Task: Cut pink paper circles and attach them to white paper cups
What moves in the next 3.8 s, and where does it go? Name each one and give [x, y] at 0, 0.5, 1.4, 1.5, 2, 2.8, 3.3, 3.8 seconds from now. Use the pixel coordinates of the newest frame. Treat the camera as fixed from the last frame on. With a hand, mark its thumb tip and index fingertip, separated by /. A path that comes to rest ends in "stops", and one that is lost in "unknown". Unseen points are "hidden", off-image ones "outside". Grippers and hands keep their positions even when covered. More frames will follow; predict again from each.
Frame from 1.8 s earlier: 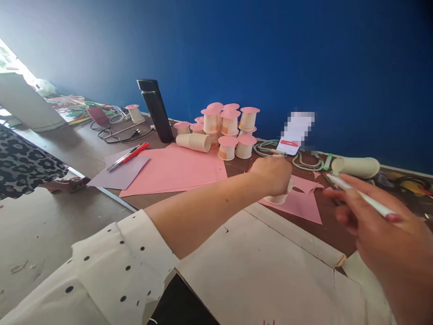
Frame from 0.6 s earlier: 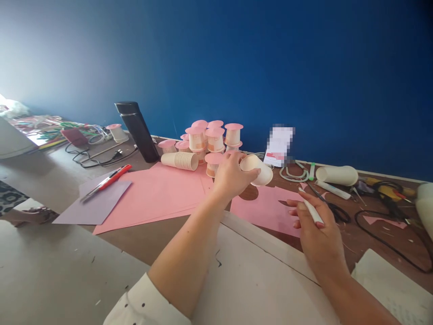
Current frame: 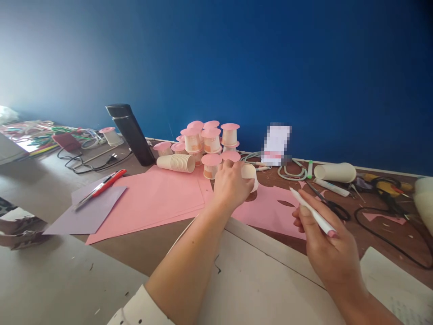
white paper cup: [250, 176] [247, 173] [273, 169] stops
white marker with pink ends: [313, 212] [310, 216] [313, 211] [315, 211] [312, 209] [312, 208] [329, 208] [328, 212]
left hand: [249, 178]/[244, 164] [247, 176]/[239, 159] [273, 171]/[266, 158] [274, 170]/[266, 159] [250, 160]/[243, 150] [241, 185]/[235, 183] [241, 180]/[236, 182] [275, 196]/[278, 195]
right hand: [301, 206]/[298, 192] [300, 210]/[291, 199] [303, 206]/[296, 195] [305, 207]/[298, 195] [302, 206]/[298, 191] [306, 203]/[299, 189] [323, 202]/[313, 189] [327, 205]/[308, 195]

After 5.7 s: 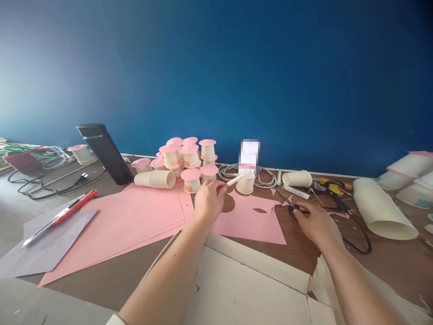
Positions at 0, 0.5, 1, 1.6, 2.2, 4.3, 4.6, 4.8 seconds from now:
pink paper with cutouts: [250, 218] [250, 218] [250, 218] [250, 218] [251, 220] [257, 201] [261, 203] [262, 204]
white marker with pink ends: [234, 181] [220, 185] [216, 189] stops
black-handled scissors: [295, 208] hidden hidden [311, 200] [312, 200] [306, 203] [298, 203] [303, 202]
left hand: [224, 187]/[225, 187] [215, 191]/[215, 193] [214, 195]/[213, 195] [234, 216]/[229, 215] [232, 221]/[230, 222] [251, 198]/[249, 193] [255, 203]/[244, 203] [255, 203]/[244, 206]

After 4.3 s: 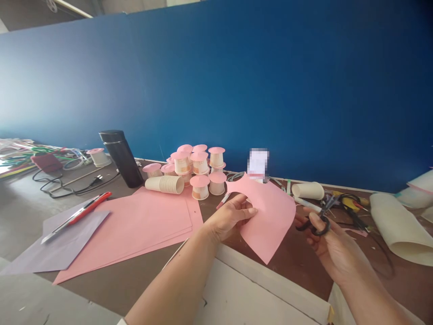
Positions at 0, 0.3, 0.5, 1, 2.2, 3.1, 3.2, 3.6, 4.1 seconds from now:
pink paper with cutouts: [267, 212] [272, 215] [273, 216] [278, 226] [281, 235] [262, 227] stops
black-handled scissors: [319, 218] [311, 217] [315, 217] [323, 215] [329, 214] [314, 218] [311, 219] [308, 226] hidden
left hand: [262, 209]/[259, 203] [266, 214]/[254, 214] [266, 215]/[253, 217] [272, 233]/[259, 223] [277, 247]/[263, 233] [246, 233]/[244, 230] [237, 219]/[235, 222] [224, 205]/[218, 201] [216, 202]/[213, 202]
right hand: [308, 213]/[304, 207] [298, 216]/[296, 208] [301, 216]/[299, 205] [301, 218]/[309, 206] [306, 216]/[314, 204] [300, 216]/[309, 217] [298, 218]/[307, 220] [300, 233]/[310, 234] unknown

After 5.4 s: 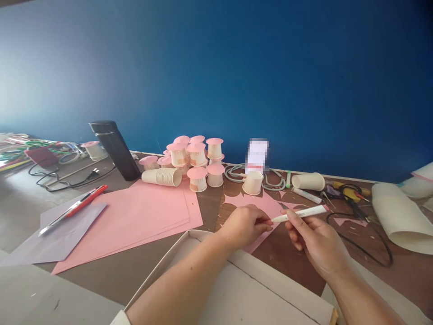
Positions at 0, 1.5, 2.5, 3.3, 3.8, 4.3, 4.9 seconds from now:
white marker with pink ends: [300, 214] [273, 227] [278, 226] [278, 228] [273, 230] stops
left hand: [272, 226]/[271, 226] [243, 246]/[243, 249] [246, 227]/[244, 232] [248, 210]/[249, 210] stops
right hand: [289, 211]/[286, 220] [261, 227]/[259, 232] [265, 224]/[261, 229] [265, 227]/[260, 228] [260, 229]/[258, 231] stops

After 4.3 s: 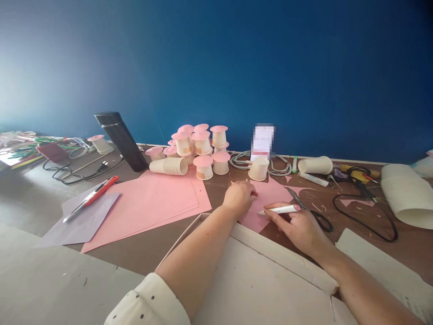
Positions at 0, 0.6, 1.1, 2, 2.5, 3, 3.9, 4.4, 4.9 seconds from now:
white marker with pink ends: [280, 209] [281, 211] [284, 209] [289, 208] [291, 206] [295, 205] [298, 204] [302, 202] [307, 201]
right hand: [267, 211]/[265, 214] [268, 211]/[265, 216] [271, 210]/[268, 214] [275, 207]/[276, 216] [277, 206]/[280, 217] [281, 206]/[285, 217] [284, 202]/[287, 215] [288, 200]/[290, 212] [292, 198]/[293, 210]

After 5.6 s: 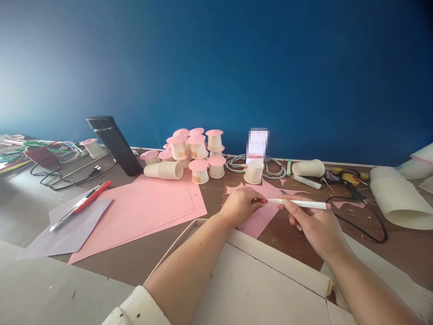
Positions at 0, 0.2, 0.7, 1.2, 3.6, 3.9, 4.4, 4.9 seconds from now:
white marker with pink ends: [301, 204] [299, 204] [290, 205] [289, 206] [301, 194] stops
black-handled scissors: [288, 193] [288, 193] [288, 193] [288, 193] [300, 216] [306, 208] [305, 196] [310, 199]
left hand: [264, 203]/[267, 202] [263, 203]/[266, 202] [266, 207]/[266, 207] [265, 211]/[265, 212] [241, 215]/[242, 217] [252, 222]/[242, 211] [245, 219]/[243, 217] [238, 198]/[231, 191]
right hand: [285, 198]/[278, 201] [285, 199]/[279, 204] [278, 201]/[272, 200] [277, 203]/[269, 202] [299, 220]/[308, 218] [306, 207]/[308, 202] [306, 200]/[310, 197] [311, 198]/[310, 195]

